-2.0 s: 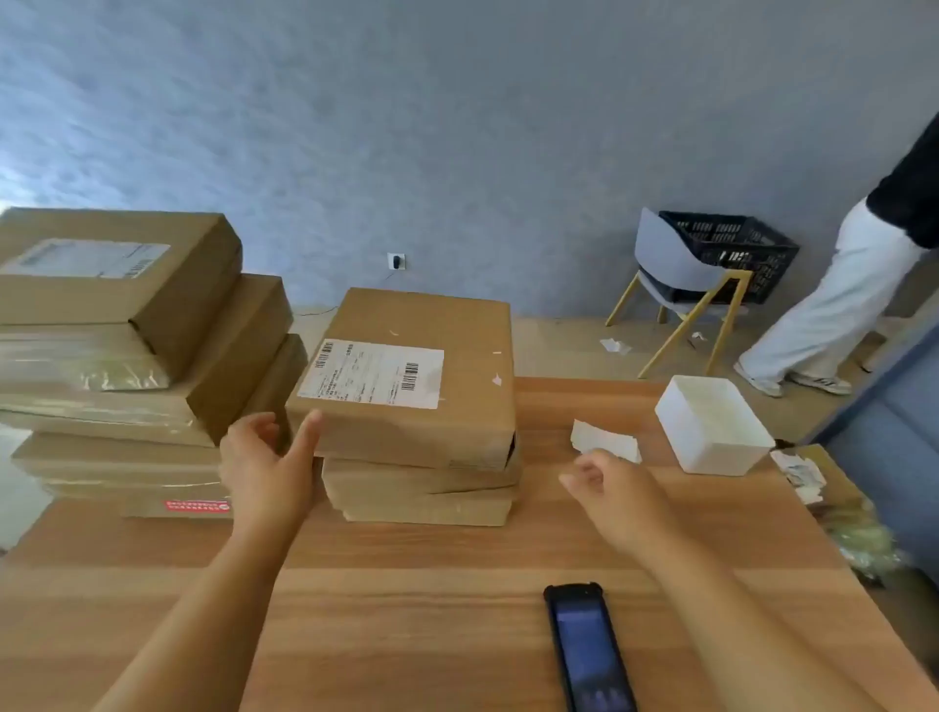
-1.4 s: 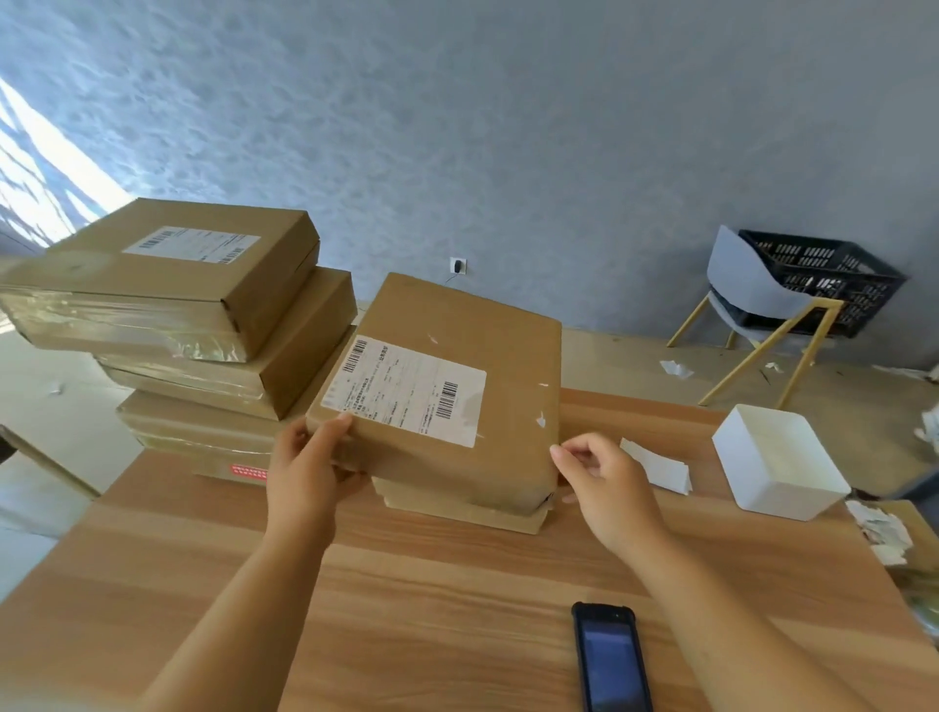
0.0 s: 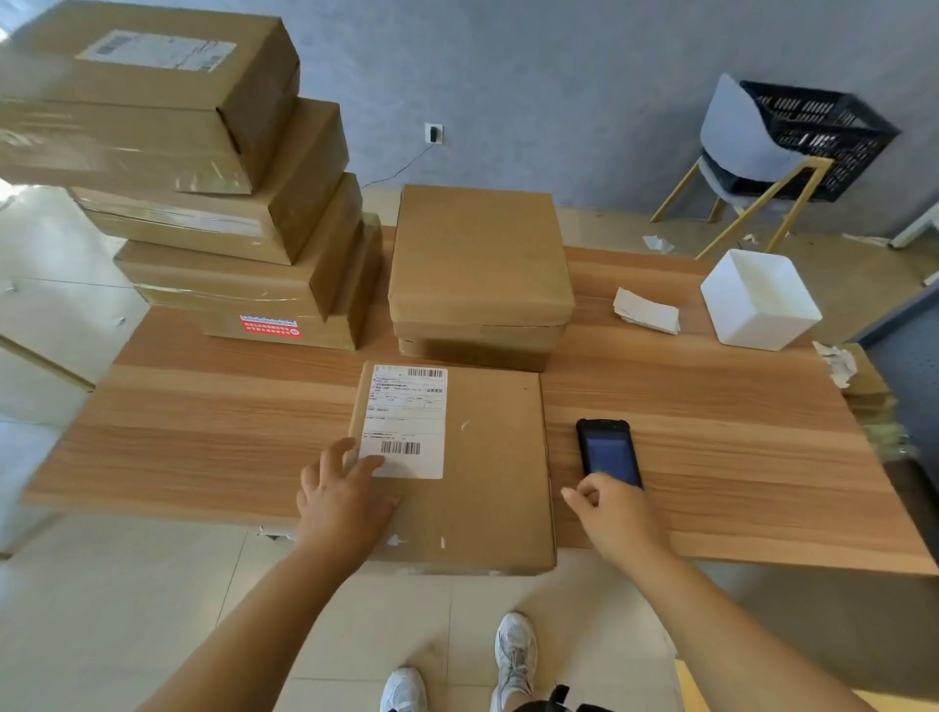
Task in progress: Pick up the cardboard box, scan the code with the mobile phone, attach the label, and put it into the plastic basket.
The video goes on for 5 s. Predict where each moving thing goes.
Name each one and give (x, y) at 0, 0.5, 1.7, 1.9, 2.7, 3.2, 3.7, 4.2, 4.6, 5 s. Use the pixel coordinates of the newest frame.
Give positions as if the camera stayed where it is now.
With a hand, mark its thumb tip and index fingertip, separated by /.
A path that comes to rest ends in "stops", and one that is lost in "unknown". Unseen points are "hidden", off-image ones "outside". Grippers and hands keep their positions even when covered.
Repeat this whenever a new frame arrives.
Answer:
cardboard box with corner shipping label: (452, 467) (471, 458) stops
black mobile phone: (610, 462) (609, 474) (568, 453) (567, 452) (664, 471) (690, 492) (693, 473) stops
white label with red outline: (646, 311) (646, 311) (646, 311) (646, 311) (646, 311) (646, 311) (646, 311) (647, 309) (646, 315) (677, 302)
left hand: (391, 499)/(376, 455) (485, 509)/(465, 456) (427, 512)/(394, 465) (428, 512)/(392, 462) (469, 491)/(463, 458) (549, 477)/(544, 451) (636, 399)/(625, 385) (618, 388)/(602, 368) (619, 388)/(603, 363) (641, 362)/(621, 352)
right hand: (565, 484)/(576, 490) (572, 488)/(638, 454) (610, 486)/(583, 431) (609, 483)/(582, 429) (643, 504)/(681, 466) (665, 505)/(714, 480) (689, 365)/(696, 365) (663, 322)/(669, 328) (674, 328)/(672, 332) (696, 314)/(701, 311)

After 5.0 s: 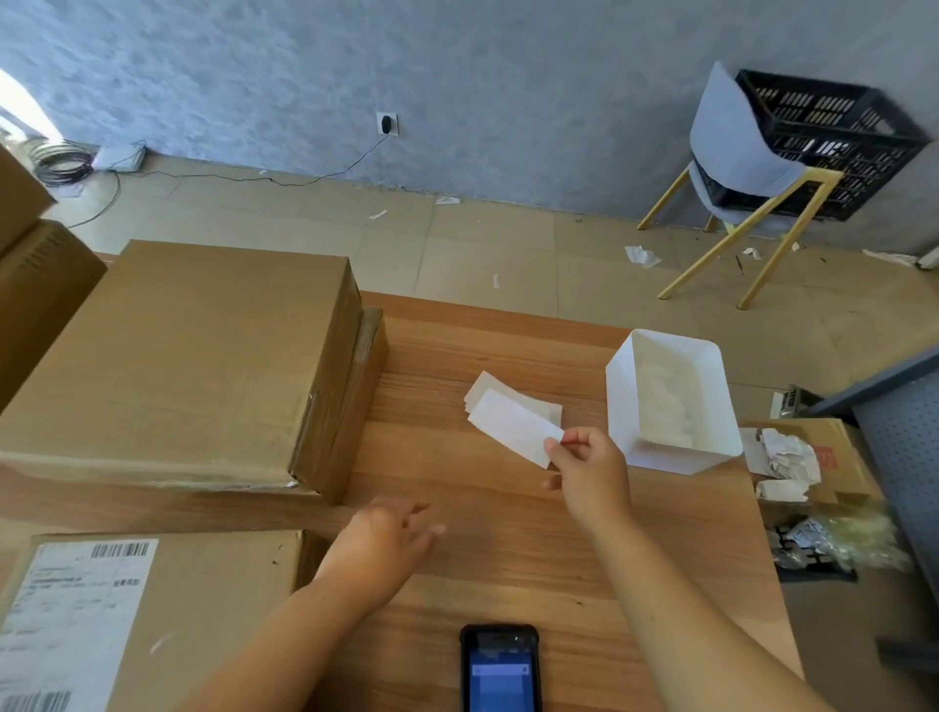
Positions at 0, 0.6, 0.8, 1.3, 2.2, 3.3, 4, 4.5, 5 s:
white label with red outline: (516, 427) (370, 557) (299, 591) outside outside outside (225, 662) (481, 635) (750, 574)
label backing paper: hidden hidden hidden hidden hidden hidden (60, 673) (261, 621) (665, 421)
left hand: (443, 523)/(432, 494) (287, 592)/(295, 604) (215, 631)/(222, 637) outside outside outside outside (252, 605)/(242, 603) (652, 438)/(655, 427)
right hand: (550, 440)/(555, 439) (424, 555)/(430, 549) (367, 582)/(361, 577) (162, 678)/(172, 658) outside outside (294, 659)/(291, 661) (506, 630)/(495, 630) (760, 561)/(755, 572)

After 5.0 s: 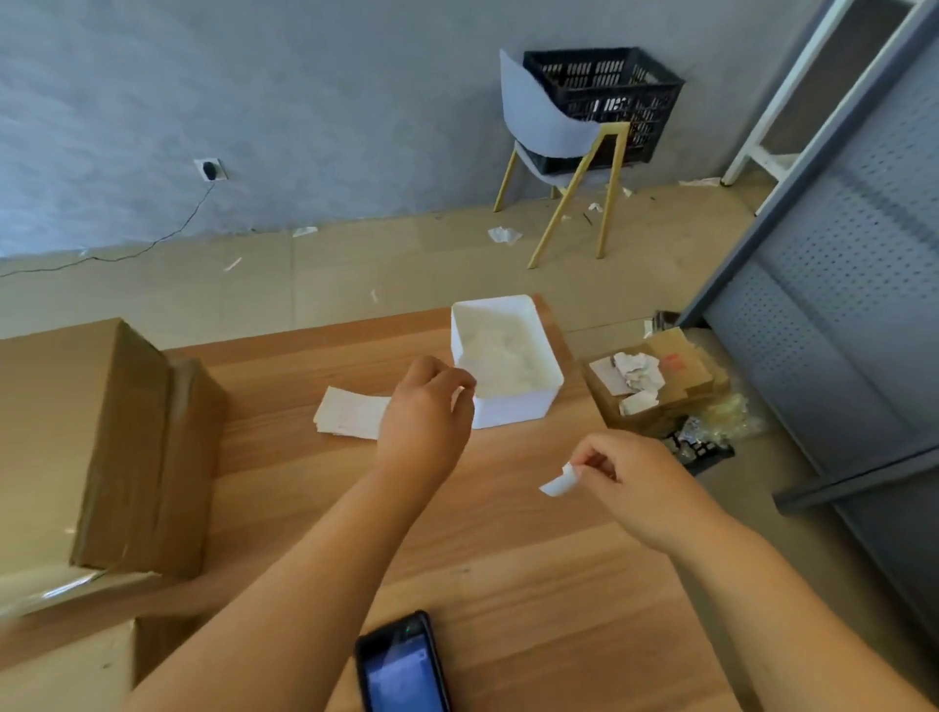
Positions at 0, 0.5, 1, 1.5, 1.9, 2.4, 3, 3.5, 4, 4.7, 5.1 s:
cardboard box with corner shipping label: (81, 675) (81, 675) (81, 675) (81, 675) (81, 675) (81, 675) (81, 675) (81, 675) outside outside outside
white label with red outline: (560, 480) (602, 449) (503, 523) outside outside outside (75, 684) (77, 683) (80, 680) outside outside
left hand: (465, 393)/(467, 383) (510, 382)/(509, 366) (441, 538)/(435, 524) outside outside outside outside outside outside outside unknown
right hand: (576, 465)/(571, 477) (618, 450)/(612, 453) (540, 520)/(523, 508) outside/(233, 696) outside (92, 697)/(120, 650) (119, 652)/(125, 642) (111, 678)/(125, 616) outside/(206, 673) outside outside

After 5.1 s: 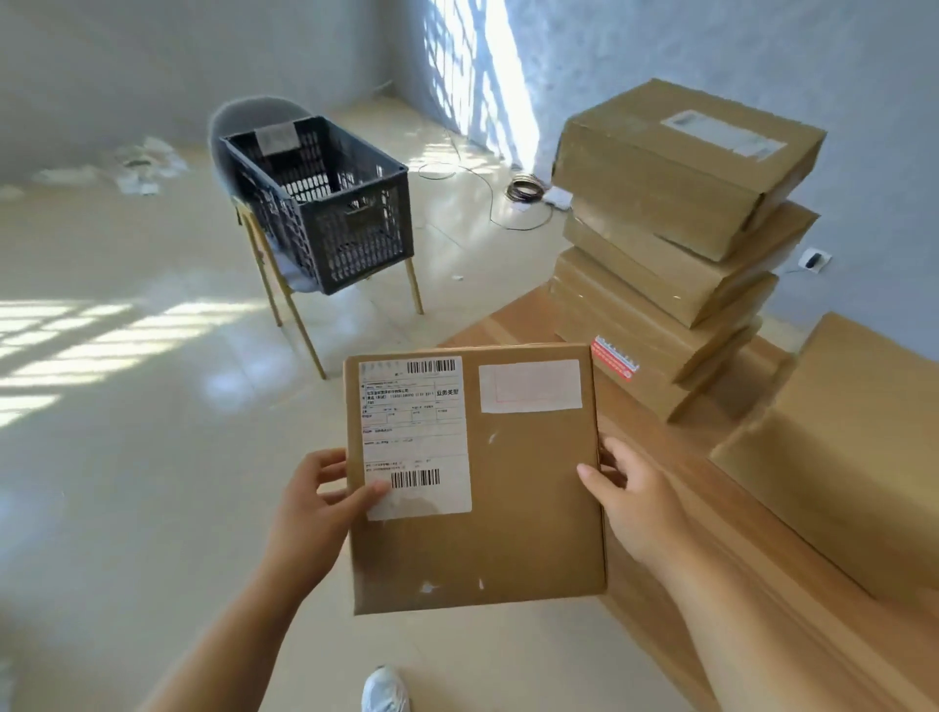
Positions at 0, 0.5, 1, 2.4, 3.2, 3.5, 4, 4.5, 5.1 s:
cardboard box with corner shipping label: (475, 476) (314, 377) (269, 238) (299, 160) (297, 182) (298, 185) (298, 185) (298, 185) hidden
white label with red outline: (530, 386) (342, 293) (283, 161) (311, 122) (304, 146) (305, 146) (305, 146) (305, 146) hidden
left hand: (384, 483)/(357, 454) (217, 368)/(197, 358) (190, 218)/(166, 197) (242, 119)/(247, 131) (259, 144)/(251, 149) (259, 133)/(256, 138) (292, 136)/(289, 140) (369, 164)/(381, 166) (430, 303)/(452, 305)
right hand: (580, 464)/(572, 441) (383, 342)/(383, 324) (318, 193)/(321, 182) (320, 102)/(324, 114) (312, 133)/(322, 135) (311, 117)/(317, 120) (346, 132)/(358, 136) (401, 182)/(427, 188) (457, 366)/(501, 381)

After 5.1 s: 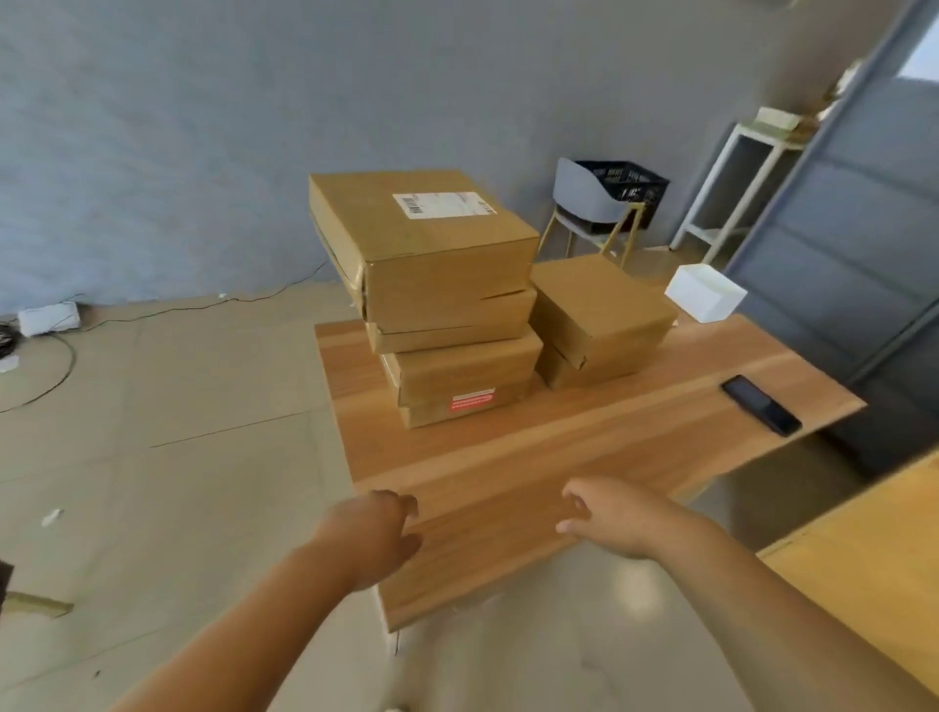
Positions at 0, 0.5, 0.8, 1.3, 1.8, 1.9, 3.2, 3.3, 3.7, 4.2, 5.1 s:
cardboard box with central shipping label: (602, 305) (602, 305) (602, 305) (607, 301) (674, 259) (694, 271) (700, 414) (689, 418) (687, 439) (706, 422) (698, 409)
left hand: (428, 525)/(421, 501) (573, 417)/(569, 401) (600, 375)/(564, 344) (604, 363)/(570, 338) (671, 266)/(636, 254) (677, 262)/(643, 255) (689, 446)/(640, 430) (693, 453)/(634, 443) (676, 463)/(618, 437) (699, 450)/(665, 430) (708, 418)/(684, 405)
right hand: (552, 521)/(558, 487) (676, 411)/(686, 409) (685, 371)/(698, 361) (668, 344)/(663, 322) (725, 253)/(719, 238) (757, 239)/(742, 236) (750, 413)/(758, 428) (748, 435)/(761, 454) (725, 421)/(710, 386) (758, 425)/(760, 414) (748, 414)/(763, 392)

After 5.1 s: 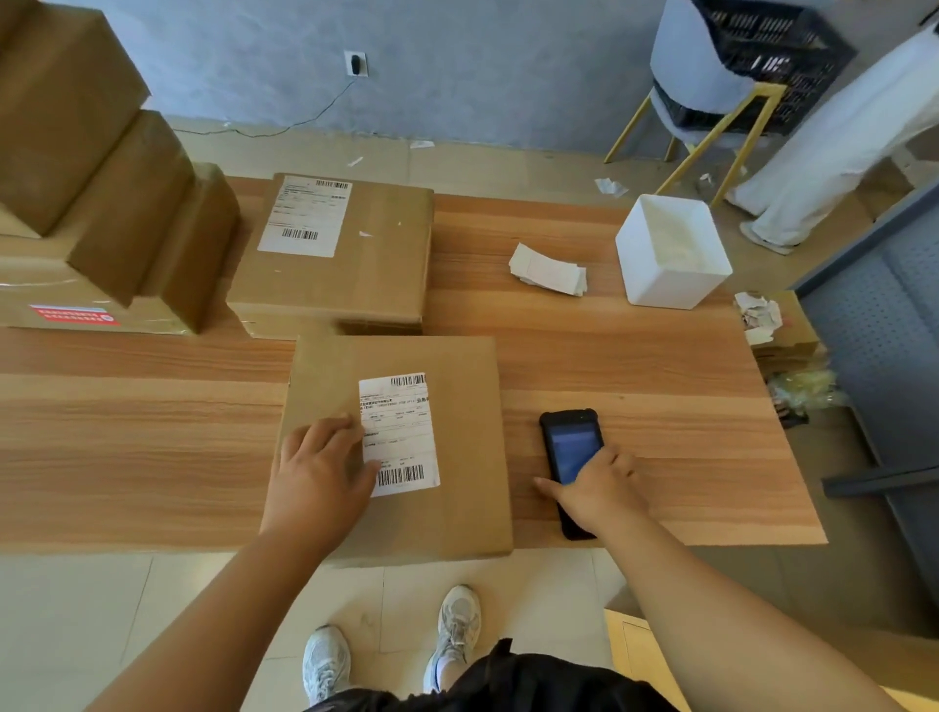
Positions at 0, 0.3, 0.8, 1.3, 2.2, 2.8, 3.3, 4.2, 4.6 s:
black mobile phone: (578, 470) (579, 457) (524, 448) (520, 481) (580, 483) (582, 492) stops
white label with red outline: (547, 270) (547, 270) (547, 270) (547, 270) (547, 270) (547, 270) (548, 268) (505, 308) (450, 335)
left hand: (374, 466)/(357, 428) (372, 470)/(359, 440) (339, 480)/(332, 442) (330, 479)/(328, 438) (367, 462)/(357, 438) (469, 343)/(464, 322) (479, 344)/(459, 347) (460, 324)/(457, 322) (391, 364)/(403, 367)
right hand: (534, 474)/(611, 447) (543, 473)/(601, 437) (542, 500)/(535, 428) (542, 527)/(526, 462) (542, 485)/(604, 467) (572, 330)/(588, 328) (567, 282)/(581, 287) (526, 318)/(520, 309) (477, 342)/(472, 334)

